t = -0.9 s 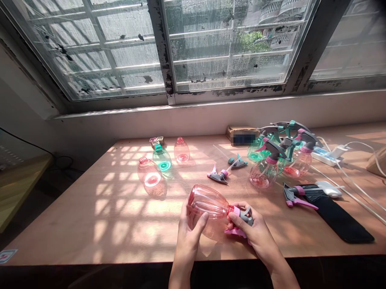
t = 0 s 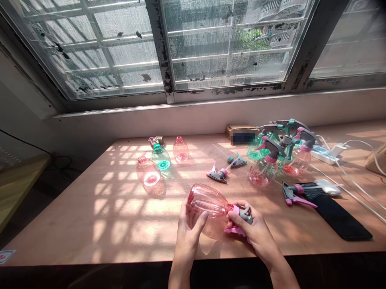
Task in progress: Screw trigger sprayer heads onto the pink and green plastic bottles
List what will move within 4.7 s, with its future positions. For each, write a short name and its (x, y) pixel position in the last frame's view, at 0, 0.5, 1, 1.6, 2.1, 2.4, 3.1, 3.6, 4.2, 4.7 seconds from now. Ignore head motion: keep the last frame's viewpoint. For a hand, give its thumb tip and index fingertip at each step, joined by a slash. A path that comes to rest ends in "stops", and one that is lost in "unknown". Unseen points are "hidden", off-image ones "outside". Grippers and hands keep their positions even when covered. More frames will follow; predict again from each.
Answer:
left hand: (206, 208)/(193, 189) (206, 209)/(194, 190) (206, 209)/(195, 190) (206, 209)/(193, 190) (205, 210)/(193, 190) (208, 212)/(191, 191) (205, 209)/(192, 191) (205, 212)/(191, 196) (207, 211)/(193, 193) (207, 211)/(192, 190)

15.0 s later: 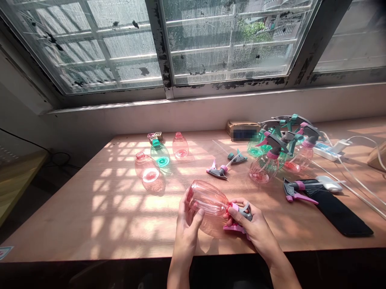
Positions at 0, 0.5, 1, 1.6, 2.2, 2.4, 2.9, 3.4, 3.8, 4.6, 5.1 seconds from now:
right hand: (229, 207)/(228, 205) (230, 207)/(229, 205) (229, 210)/(228, 210) (228, 210)/(228, 209) (230, 206)/(230, 206) (230, 207)/(229, 206) (226, 214)/(228, 209) (228, 208)/(228, 207) (225, 215)/(227, 208) (226, 215)/(228, 206) (229, 210)/(229, 205)

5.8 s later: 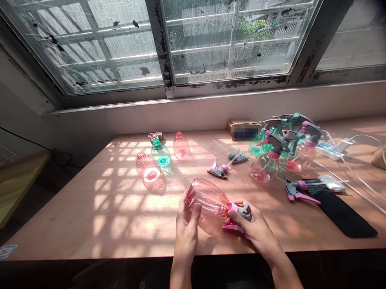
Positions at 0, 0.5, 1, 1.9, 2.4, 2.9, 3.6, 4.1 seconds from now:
right hand: (227, 210)/(228, 211) (224, 218)/(225, 212) (224, 215)/(225, 212) stops

